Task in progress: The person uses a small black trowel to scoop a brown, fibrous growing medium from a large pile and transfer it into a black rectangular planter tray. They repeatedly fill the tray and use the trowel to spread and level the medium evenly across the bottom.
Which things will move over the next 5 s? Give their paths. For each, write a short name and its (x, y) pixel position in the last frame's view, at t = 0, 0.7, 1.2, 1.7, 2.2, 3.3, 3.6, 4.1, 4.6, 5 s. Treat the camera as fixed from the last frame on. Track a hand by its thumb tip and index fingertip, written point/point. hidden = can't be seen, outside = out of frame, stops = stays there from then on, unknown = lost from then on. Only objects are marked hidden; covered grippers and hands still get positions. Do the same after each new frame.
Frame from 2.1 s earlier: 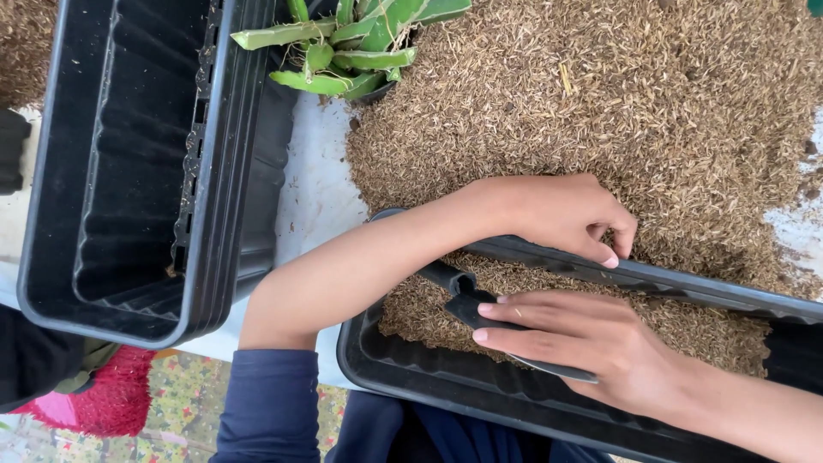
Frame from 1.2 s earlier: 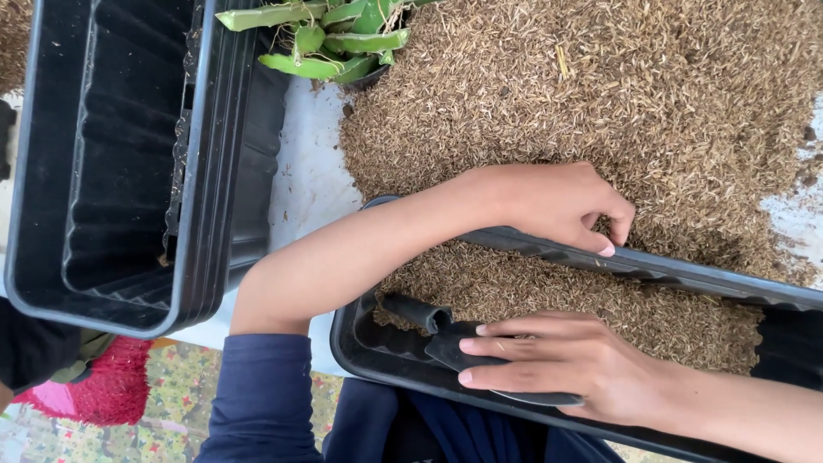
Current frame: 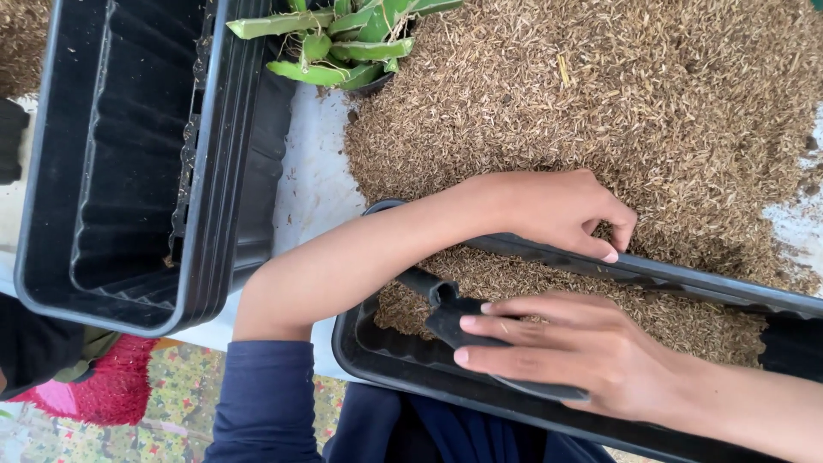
small black trowel: (465, 324) (480, 307) (495, 370) (509, 370) (519, 355) (508, 357) (496, 358) (490, 312) (477, 355) (507, 377)
right hand: (518, 371)/(465, 354) (549, 348)/(479, 332) outside/(495, 413) outside/(507, 405) (608, 448)/(520, 388) (570, 401)/(507, 388) (555, 418)/(498, 392) (538, 353)/(488, 343) (540, 407)/(478, 393) outside/(500, 420)

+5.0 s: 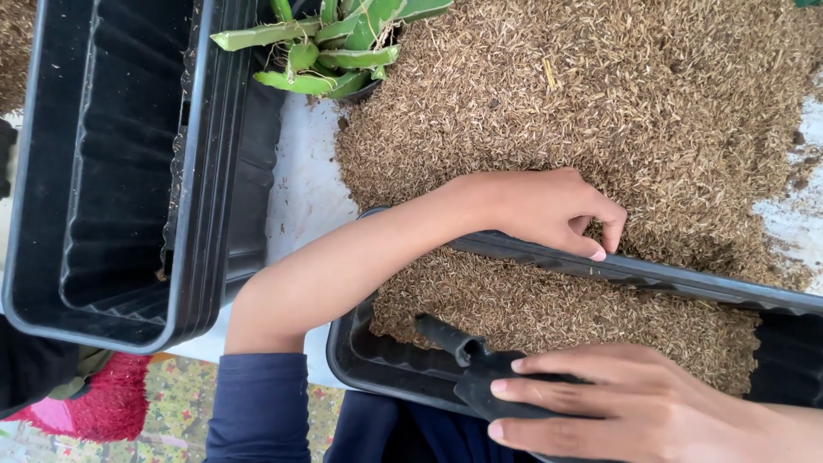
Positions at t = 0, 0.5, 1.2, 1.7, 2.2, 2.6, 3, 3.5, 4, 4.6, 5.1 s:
small black trowel: (499, 383) (515, 372) (533, 343) (549, 323) (567, 357) (571, 380) (585, 348) (587, 323) (615, 388) (660, 359) (609, 334)
black rectangular planter tray: (594, 336) (592, 334) (595, 336) (598, 337) (600, 338) (599, 338) (600, 340) (602, 339) (602, 340) (600, 345) (556, 341)
left hand: (596, 259)/(608, 257) (598, 259)/(608, 257) (598, 258)/(608, 256) (597, 258)/(609, 257) (598, 258)/(611, 256) (598, 260)/(610, 258) (596, 259)/(608, 257) (596, 258)/(608, 256) (597, 259)/(608, 257) (598, 268)/(660, 263) (541, 264)/(610, 258)
right hand: outside/(494, 427) outside/(510, 409) (627, 386)/(530, 365) (629, 354)/(544, 347) (641, 403)/(557, 384) (649, 457)/(550, 406) (649, 383)/(567, 345) (640, 369)/(592, 328) (656, 429)/(585, 379) (696, 406)/(640, 341) (630, 372)/(610, 324)

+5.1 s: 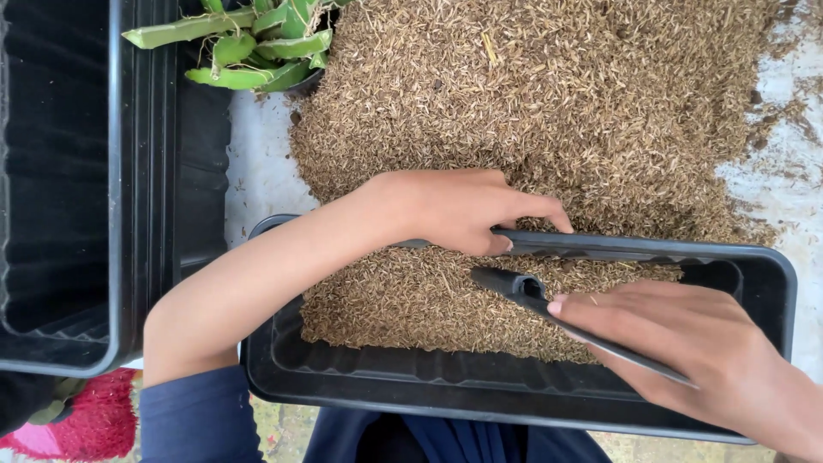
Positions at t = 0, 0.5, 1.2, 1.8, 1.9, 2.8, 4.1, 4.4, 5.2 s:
small black trowel: (561, 316) (557, 349) (549, 342) (534, 332) (529, 342) (626, 318) (607, 388) (653, 372) (710, 360)
left hand: (498, 249)/(565, 237) (505, 249)/(570, 231) (508, 249)/(572, 232) (506, 246)/(571, 232) (506, 246)/(572, 233) (507, 244)/(571, 230) (512, 245)/(576, 232) stops
right hand: (584, 353)/(560, 307) (613, 462)/(530, 350) (586, 382)/(537, 332) (553, 364)/(519, 316) (557, 376)/(519, 327) (644, 348)/(610, 294) (658, 462)/(590, 376) (667, 401)/(622, 344) (737, 392)/(675, 323)

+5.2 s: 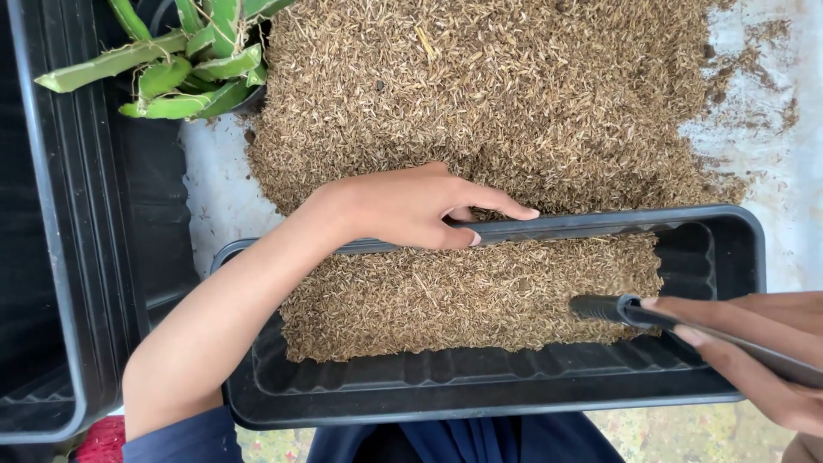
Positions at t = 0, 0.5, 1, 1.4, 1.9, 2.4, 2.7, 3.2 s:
small black trowel: (682, 327) (721, 276) (721, 276) (735, 303) (736, 322) (740, 278) (739, 272) (767, 263)
right hand: (710, 356)/(643, 294) (746, 274)/(717, 254) (755, 286)/(722, 257) (758, 309)/(725, 281) (764, 328)/(733, 302) (774, 279)/(749, 255) (769, 280)/(746, 251) (788, 271)/(769, 243)

